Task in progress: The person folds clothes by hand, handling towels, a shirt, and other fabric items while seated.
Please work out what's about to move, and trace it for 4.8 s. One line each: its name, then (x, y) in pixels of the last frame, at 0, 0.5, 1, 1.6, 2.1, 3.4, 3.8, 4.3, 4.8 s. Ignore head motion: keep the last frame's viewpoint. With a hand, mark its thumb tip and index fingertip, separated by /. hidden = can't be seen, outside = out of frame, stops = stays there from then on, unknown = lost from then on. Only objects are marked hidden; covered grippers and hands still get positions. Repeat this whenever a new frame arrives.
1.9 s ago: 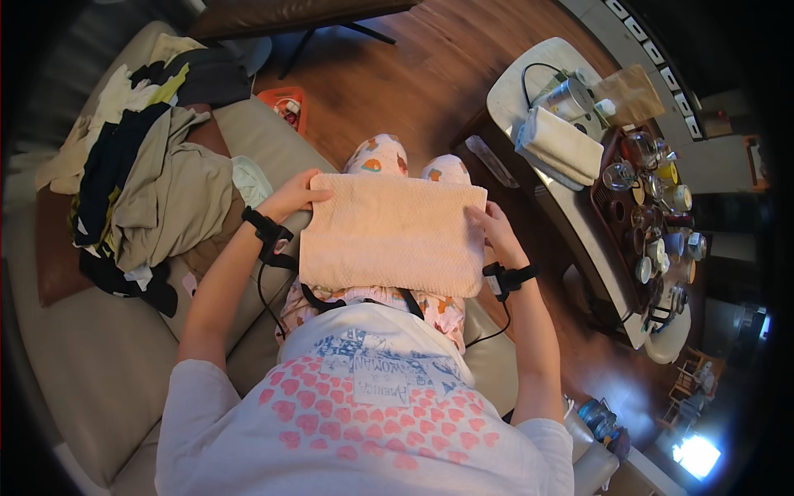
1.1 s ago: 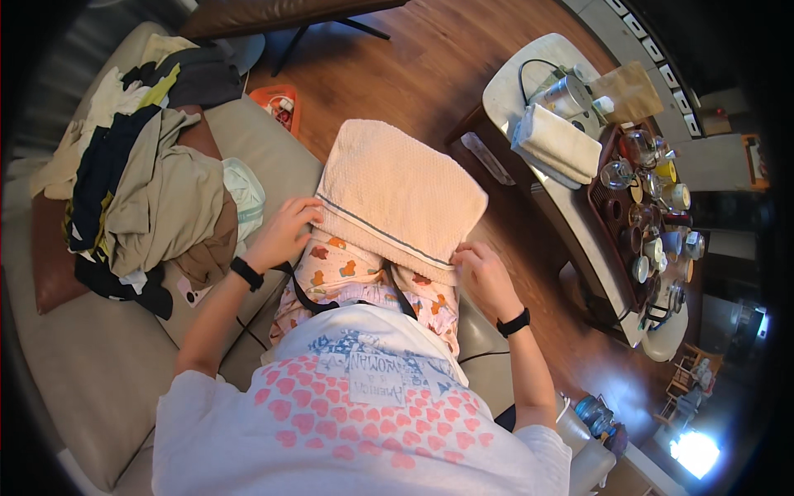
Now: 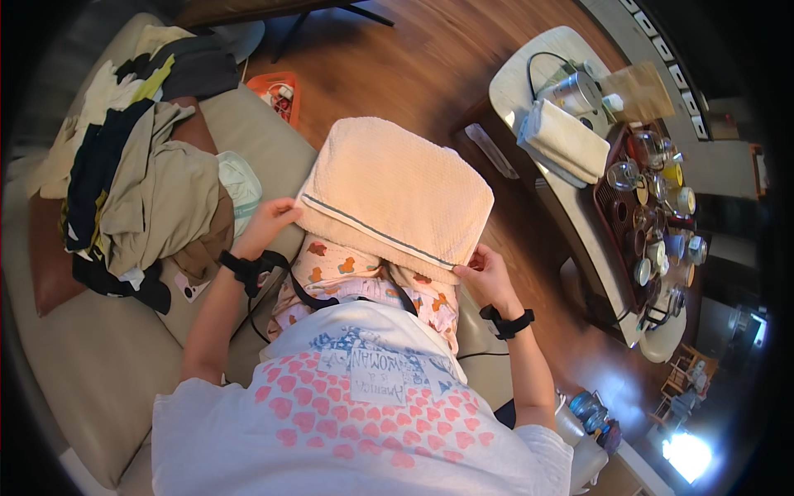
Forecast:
left hand: (296, 213)/(303, 212) (298, 209)/(295, 204) (343, 117)/(334, 96) (324, 204)/(328, 186) (344, 151)/(340, 145) (323, 143)/(321, 141) (316, 204)/(315, 192) (323, 215)/(324, 208) (344, 196)/(362, 175)
right hand: (458, 266)/(461, 253) (460, 271)/(460, 266) (518, 205)/(503, 201) (455, 261)/(453, 251) (483, 193)/(467, 190) (477, 207)/(482, 198) (459, 253)/(465, 233) (478, 191)/(478, 181) (466, 234)/(470, 220)

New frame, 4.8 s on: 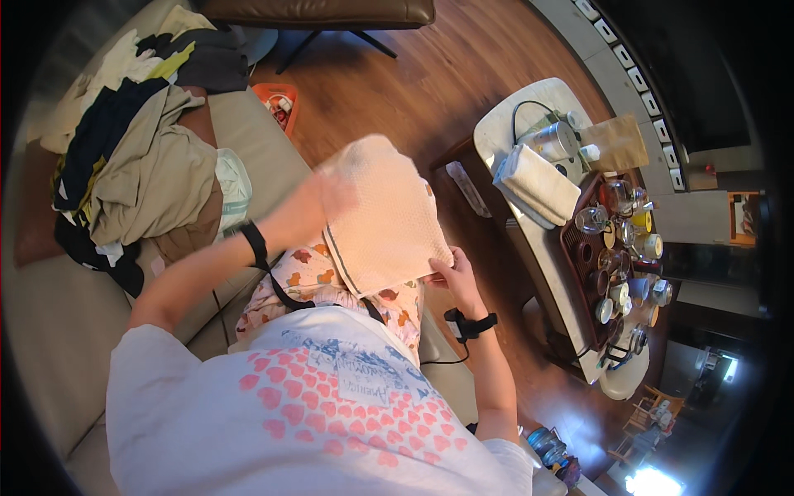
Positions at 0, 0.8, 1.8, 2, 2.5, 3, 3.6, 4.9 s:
peach towel with a gray stripe: (385, 217) (415, 184) (405, 168) (412, 163) (371, 231) (376, 212) stops
left hand: (327, 209)/(347, 192) (335, 174)/(353, 159) (334, 149)/(336, 140) (333, 146)/(331, 137) (301, 272)/(326, 257) (312, 227)/(316, 230) (323, 205)/(317, 212) (307, 224)/(327, 213)
right hand: (435, 260)/(440, 248) (464, 203)/(463, 189) (474, 204)/(479, 192) (474, 209)/(485, 188) (415, 295)/(399, 272) (410, 274)/(411, 266) (428, 239)/(430, 246) (428, 254)/(419, 230)

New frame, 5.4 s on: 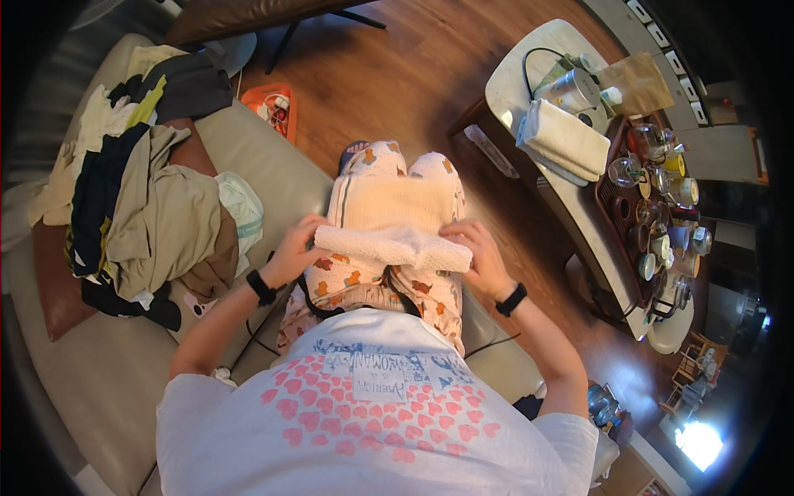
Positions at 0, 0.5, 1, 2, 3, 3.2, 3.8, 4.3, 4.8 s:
peach towel with a gray stripe: (393, 223) (385, 221) (403, 210) (567, 146) hidden hidden hidden (576, 145) (576, 145)
cream ribbed towel: hidden hidden hidden (61, 169) (50, 194) (59, 174) hidden hidden hidden
left hand: (330, 245)/(339, 229) (306, 200)/(307, 199) (358, 190)/(353, 177) (536, 109)/(521, 98) (67, 182)/(71, 188) (68, 172)/(65, 172) unknown
right hand: (453, 260)/(446, 240) (442, 226)/(452, 245) (448, 206)/(450, 200) (603, 149)/(608, 137) (550, 142)/(571, 115) (552, 142)/(572, 115) (521, 112)/(524, 80) outside unknown

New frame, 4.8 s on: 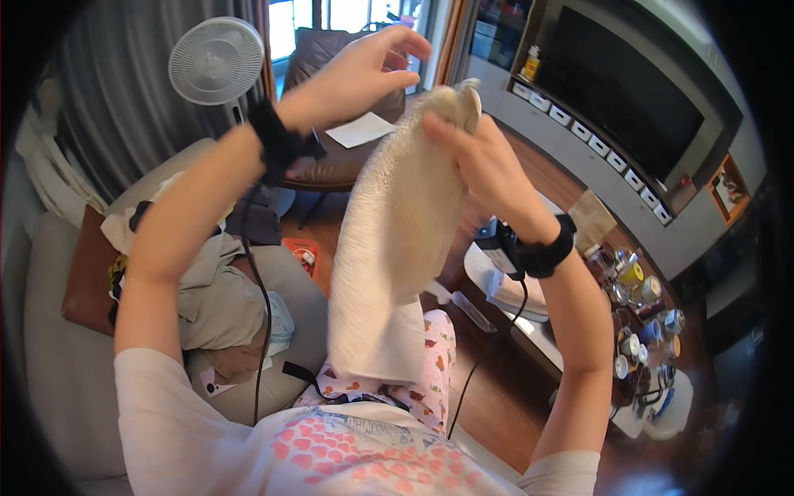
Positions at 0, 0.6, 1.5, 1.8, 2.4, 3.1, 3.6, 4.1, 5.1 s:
cream ribbed towel: (395, 236) (442, 226) (385, 363) (387, 355) (384, 344) (387, 370) (387, 376) (387, 362) (397, 312)
left hand: (422, 74)/(431, 56) (404, 142)/(407, 136) (315, 420)/(328, 413) (318, 368)/(318, 360) (334, 388)/(321, 359) (321, 437)/(328, 413) (303, 441)/(310, 424) (305, 398)/(304, 387) (385, 285)/(385, 282)
right hand: (432, 120)/(426, 147) (531, 117)/(523, 123) (477, 450)/(478, 422) (469, 401)/(460, 388) (434, 394)/(449, 359) (473, 445)/(467, 420) (478, 447)/(478, 433) (483, 413)/(486, 406) (441, 302)/(437, 298)

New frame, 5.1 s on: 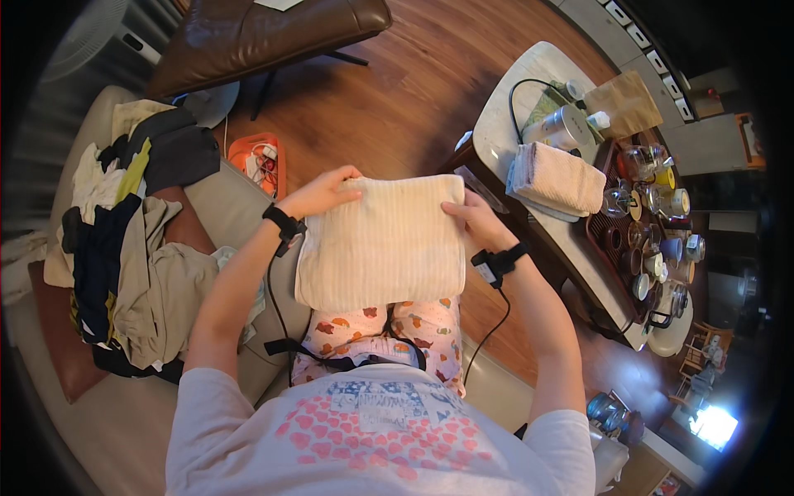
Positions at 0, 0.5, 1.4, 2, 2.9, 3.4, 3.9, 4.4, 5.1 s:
cream ribbed towel: (385, 242) (400, 259) (387, 287) (383, 263) (384, 262) (387, 294) (376, 288) (523, 202) (554, 176)
left hand: (362, 195)/(362, 186) (323, 262)/(332, 255) (337, 352)/(348, 345) (333, 281)/(337, 282) (328, 296)/(341, 280) (330, 321)/(330, 306) (325, 294)/(328, 258) (468, 183)/(485, 150) (551, 156)/(543, 131)
right hand: (443, 206)/(436, 195) (423, 350)/(408, 333) (444, 355)/(431, 349) (431, 279)/(438, 271) (445, 298)/(430, 279) (444, 319)/(443, 305) (425, 292)/(427, 253) (567, 201)/(576, 172) (600, 183)/(606, 168)

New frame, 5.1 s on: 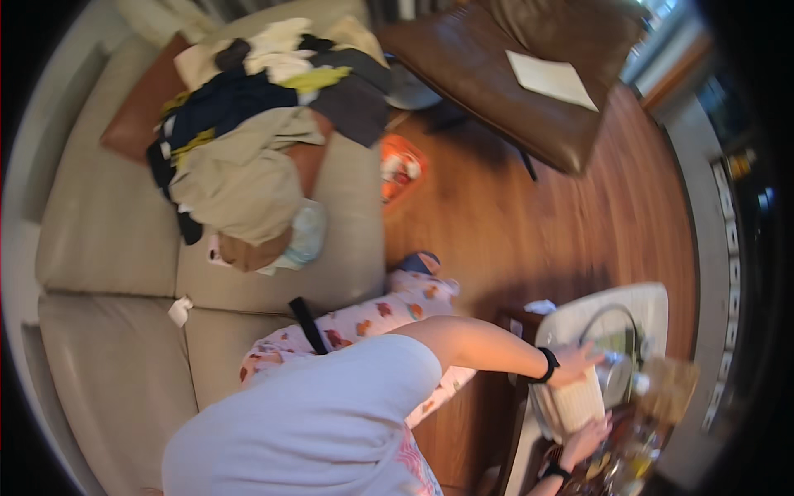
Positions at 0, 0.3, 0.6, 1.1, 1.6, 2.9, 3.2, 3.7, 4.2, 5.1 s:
plain cream cloth: (198, 62) (198, 62) (198, 62) (211, 61) (100, 60) (160, 272) (186, 287) (222, 297) (197, 306) (197, 306)
crumpled white tissue: (180, 310) (180, 310) (180, 310) (180, 310) (180, 310) (180, 310) (180, 310) (180, 310) (183, 287) (164, 320)
left hand: (587, 387)/(601, 365) (571, 248)/(575, 221) (298, 28)/(279, 34) (206, 51)/(205, 57) unknown
right hand: (595, 431)/(609, 426) (607, 417)/(632, 411) (590, 367)/(620, 353) (567, 303)/(598, 284) (495, 229)/(515, 181) (213, 205)/(217, 201) (294, 264)/(291, 244) (289, 266)/(278, 247) (289, 284)/(277, 265) (205, 283)/(198, 257)

